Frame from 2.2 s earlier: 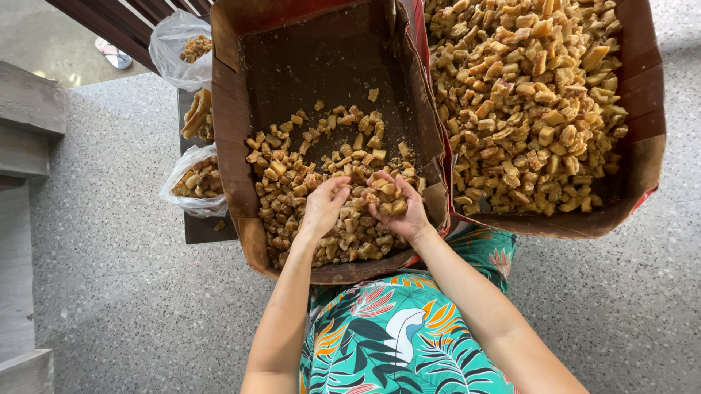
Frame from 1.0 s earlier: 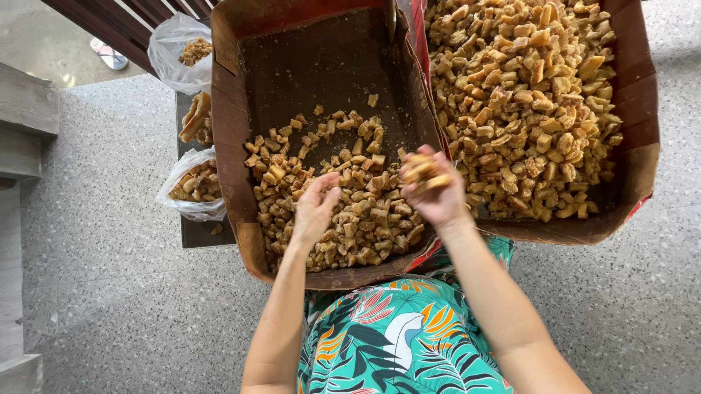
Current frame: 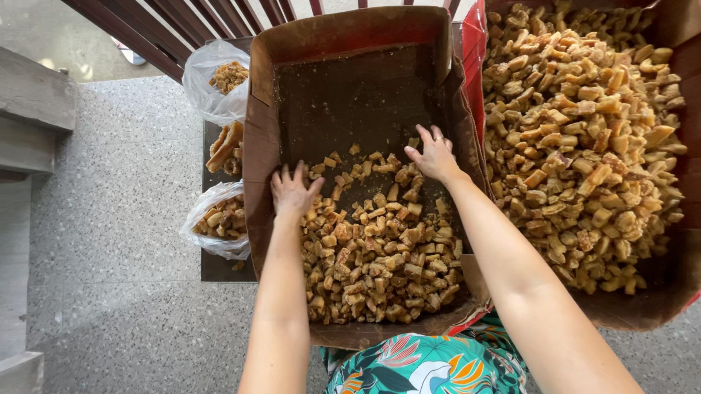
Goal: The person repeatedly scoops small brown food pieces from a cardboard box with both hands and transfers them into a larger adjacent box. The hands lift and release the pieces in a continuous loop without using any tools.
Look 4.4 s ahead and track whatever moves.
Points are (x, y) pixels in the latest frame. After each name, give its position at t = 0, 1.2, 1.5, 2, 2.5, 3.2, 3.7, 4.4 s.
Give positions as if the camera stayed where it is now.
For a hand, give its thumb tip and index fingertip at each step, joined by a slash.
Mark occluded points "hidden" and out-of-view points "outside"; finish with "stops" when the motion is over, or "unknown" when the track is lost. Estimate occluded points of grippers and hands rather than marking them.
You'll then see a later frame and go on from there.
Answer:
small pile of brown food pieces: (375, 241) (376, 253) (373, 261) (367, 251) (363, 249) stops
left hand: (325, 179)/(302, 159) (364, 164)/(355, 147) (370, 227)/(364, 209) (361, 288)/(364, 250) (345, 275)/(363, 246) (403, 274)/(419, 226) (384, 253)/(388, 226) (397, 254)/(402, 235)
right hand: (407, 150)/(419, 124) (383, 172)/(372, 141) (383, 223)/(369, 205) (390, 286)/(391, 246) (399, 260)/(403, 248) (437, 225)/(405, 229) (417, 242)/(410, 229) (432, 229)/(407, 230)

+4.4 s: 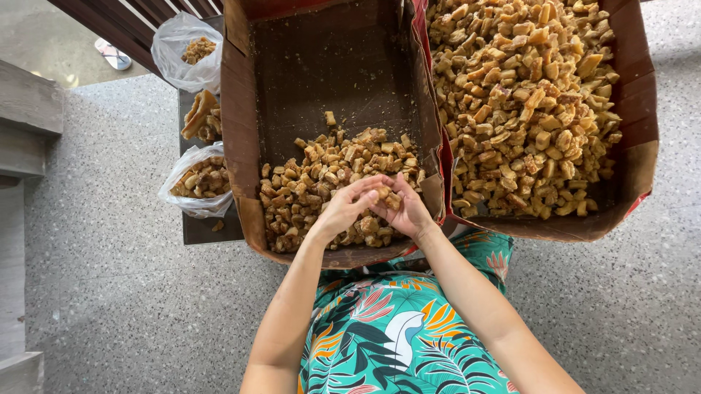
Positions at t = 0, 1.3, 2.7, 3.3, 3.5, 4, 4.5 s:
handful of brown food pieces: (387, 197) (393, 194) (395, 194) (404, 191) (403, 188) (384, 195) (385, 193)
left hand: (370, 195)/(375, 179) (358, 182)/(378, 171) (386, 178)/(394, 167) (368, 232)/(373, 204) (369, 220)/(362, 197) (371, 196)/(374, 173) (372, 190)/(373, 169)
right hand: (402, 171)/(379, 175) (410, 170)/(390, 174) (412, 165)/(383, 169) (417, 170)/(404, 172) (425, 164)/(401, 166) (400, 166)/(370, 168) (401, 174)/(379, 170)

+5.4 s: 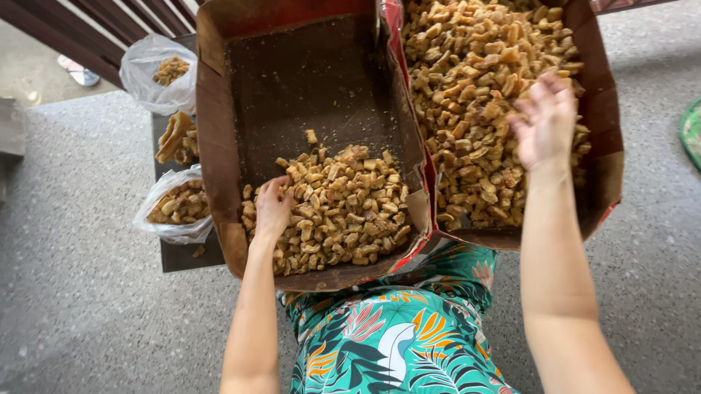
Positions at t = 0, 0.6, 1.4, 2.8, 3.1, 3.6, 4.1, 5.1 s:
handful of brown food pieces: hidden hidden (352, 211) (374, 211) stops
pale food piece: hidden hidden hidden hidden hidden (350, 207) (190, 213) hidden
left hand: (291, 191)/(286, 177) (337, 214)/(315, 190) (344, 192)/(354, 197) (358, 213)/(362, 204) (362, 213)/(365, 203) (346, 212)/(350, 204) (190, 217)/(186, 212) (335, 234)/(320, 215)
right hand: (534, 83)/(538, 76) (386, 188)/(379, 186) (379, 184)/(351, 185) (395, 177)/(358, 178) (396, 177)/(354, 180) (392, 178)/(353, 180) (390, 181)/(366, 185) (397, 180)/(368, 179)

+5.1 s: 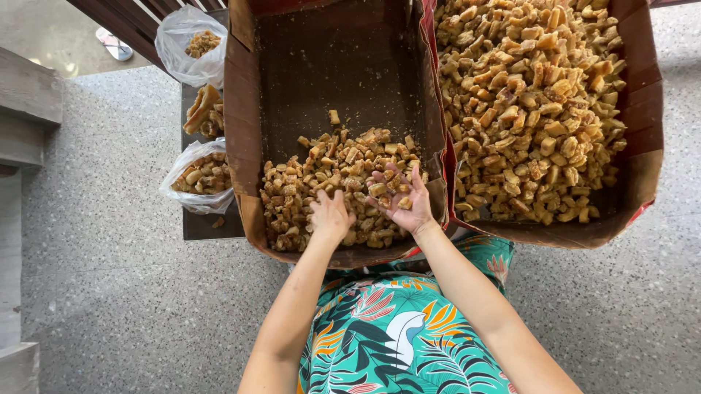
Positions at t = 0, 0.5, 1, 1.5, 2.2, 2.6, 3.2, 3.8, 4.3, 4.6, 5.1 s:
handful of brown food pieces: (393, 192) (396, 192) (396, 188) (400, 186) (414, 182) (588, 72) hidden hidden hidden hidden hidden
handful of brown food pieces: hidden hidden hidden hidden hidden hidden hidden (373, 183) (388, 189) (399, 193) (398, 194)
left hand: (353, 218)/(339, 198) (377, 205)/(388, 174) (357, 190)/(367, 167) (342, 187)/(346, 185) (345, 182)/(346, 174) (285, 180)/(283, 171) (315, 193)/(290, 175) (363, 188)/(364, 176) (350, 171)/(356, 170) (384, 190)/(390, 177) (402, 203)/(399, 185)
right hand: (420, 166)/(390, 164) (418, 166)/(386, 165) (421, 168)/(395, 162) (422, 166)/(398, 161) (435, 156)/(419, 162) (640, 20)/(624, 33) (386, 184)/(379, 184) (403, 176)/(384, 177) (411, 171)/(384, 170) (405, 174)/(380, 170) (402, 173)/(382, 167)

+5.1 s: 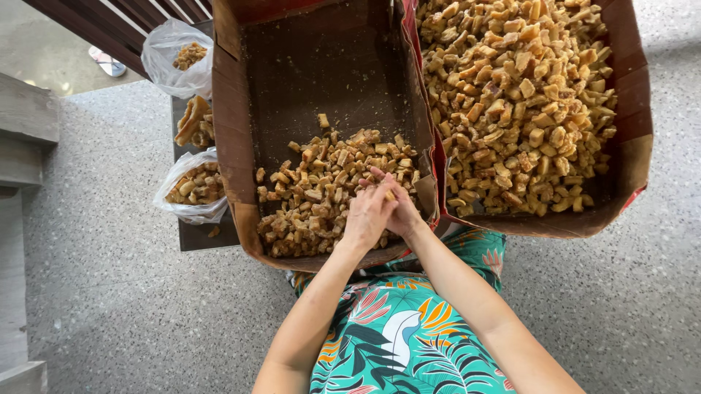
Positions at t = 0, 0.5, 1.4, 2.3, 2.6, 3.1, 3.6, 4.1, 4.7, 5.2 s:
handful of brown food pieces: (389, 195) (369, 196) (396, 188) (384, 191) (382, 193) (382, 192) (382, 188) (388, 191) (384, 188) (440, 159)
left hand: (392, 204)/(389, 186) (356, 194)/(351, 176) (367, 225)/(365, 196) (336, 195)/(348, 171) (319, 210)/(317, 185) (327, 209)/(318, 190) (333, 189)/(330, 173) (378, 186)/(384, 168) (338, 186)/(345, 170) (342, 216)/(339, 191)
right hand: (392, 174)/(371, 168) (369, 189)/(364, 189) (413, 166)/(393, 165) (393, 171)/(380, 170) (390, 175)/(381, 164) (400, 168)/(383, 182) (404, 168)/(381, 165) (406, 167)/(376, 169) (407, 167)/(376, 168) (474, 132)/(445, 136)

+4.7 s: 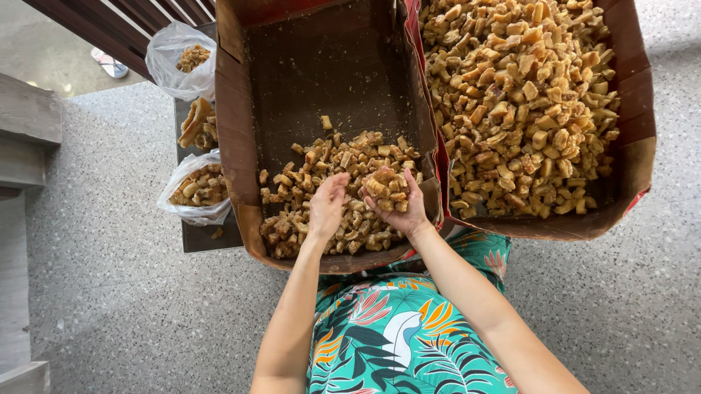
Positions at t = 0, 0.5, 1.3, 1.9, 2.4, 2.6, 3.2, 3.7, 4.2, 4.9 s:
handful of brown food pieces: (387, 189) (444, 161) hidden hidden hidden hidden hidden hidden hidden hidden
large heap of brown food pieces: (518, 105) (518, 105) (508, 83) (509, 65) (521, 82) (535, 83) (531, 55) (528, 62) (532, 91) (532, 91)
left hand: (341, 188)/(348, 171) (344, 217)/(342, 192) (440, 154)/(436, 124) (506, 104)/(521, 64) (484, 61)/(510, 15) (475, 48)/(500, 2) (525, 112)/(527, 82) (500, 169)/(519, 147) (360, 145)/(360, 131) (375, 196)/(370, 175)
right hand: (410, 169)/(379, 169) (478, 135)/(448, 138) (539, 116)/(585, 83) (520, 102)/(536, 62) (530, 59)/(526, 14) (527, 41)/(522, 3) (536, 100)/(541, 77) (527, 146)/(539, 117) (517, 146)/(518, 134) (420, 175)/(413, 173)

